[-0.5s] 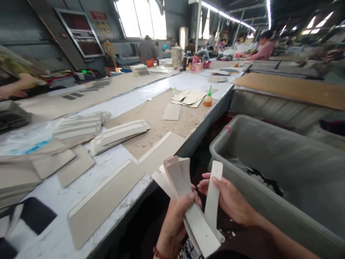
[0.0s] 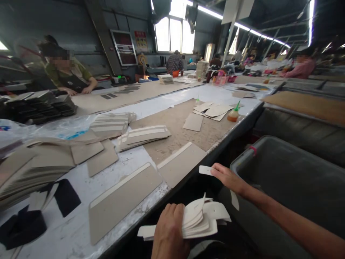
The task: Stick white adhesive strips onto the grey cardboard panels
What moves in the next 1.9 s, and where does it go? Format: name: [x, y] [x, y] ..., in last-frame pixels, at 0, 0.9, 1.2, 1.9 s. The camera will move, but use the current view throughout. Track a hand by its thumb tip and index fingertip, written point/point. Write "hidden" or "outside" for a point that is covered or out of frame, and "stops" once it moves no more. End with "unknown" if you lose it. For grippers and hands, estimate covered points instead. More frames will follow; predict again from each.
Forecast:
bundle of white adhesive strips: [191, 222] [181, 198] [182, 199] [180, 190]
wide white adhesive strip: [222, 180] [179, 161] stops
left hand: [187, 220]/[188, 222] [172, 195]/[177, 188] [176, 193]/[178, 189] [176, 192]/[178, 187]
right hand: [206, 169]/[209, 175] [171, 166]/[172, 164] stops

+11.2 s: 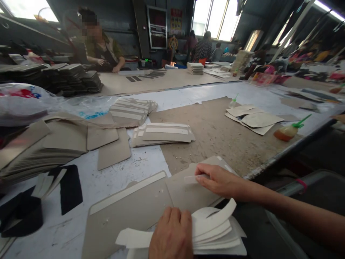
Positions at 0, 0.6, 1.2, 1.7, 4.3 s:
narrow white adhesive strip: [202, 178] [195, 174] [195, 173] [195, 174] [186, 176]
right hand: [199, 178]/[199, 182] [176, 175]/[178, 178] [175, 176]/[177, 177] [175, 176]/[178, 177] [209, 159]/[212, 158]

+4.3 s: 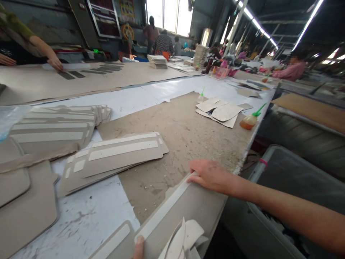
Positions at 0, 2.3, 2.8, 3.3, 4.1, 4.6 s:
narrow white adhesive strip: [164, 207] [174, 194] [171, 198] stops
right hand: [189, 179]/[192, 175] [135, 226]/[124, 190] [144, 204]/[137, 189] unknown

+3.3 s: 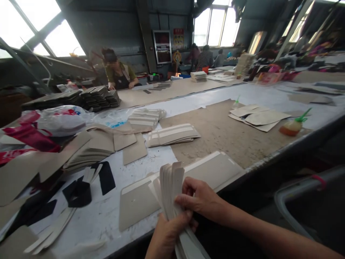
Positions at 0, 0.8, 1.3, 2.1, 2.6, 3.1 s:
bundle of white adhesive strips: [174, 205] hidden hidden [203, 210] stops
wide white adhesive strip: hidden [225, 209] [230, 189] [202, 171] stops
right hand: [177, 200]/[184, 198] [227, 190]/[213, 187] [232, 153]/[219, 161] [191, 175]/[192, 174] stops

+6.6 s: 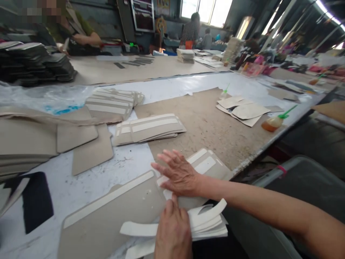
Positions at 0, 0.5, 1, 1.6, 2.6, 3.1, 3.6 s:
bundle of white adhesive strips: [191, 227] [192, 251] [158, 257] outside outside outside outside
narrow white adhesive strip: [189, 160] [189, 160] [199, 152] stops
wide white adhesive strip: [191, 176] [194, 180] [205, 161] stops
grey cardboard panel: [194, 178] [198, 182] [208, 164] stops
left hand: [180, 223]/[183, 216] [170, 258]/[179, 240] outside outside unknown
right hand: [166, 181]/[160, 161] [169, 210]/[159, 185] [186, 187]/[179, 172] [160, 252]/[157, 245] outside outside outside

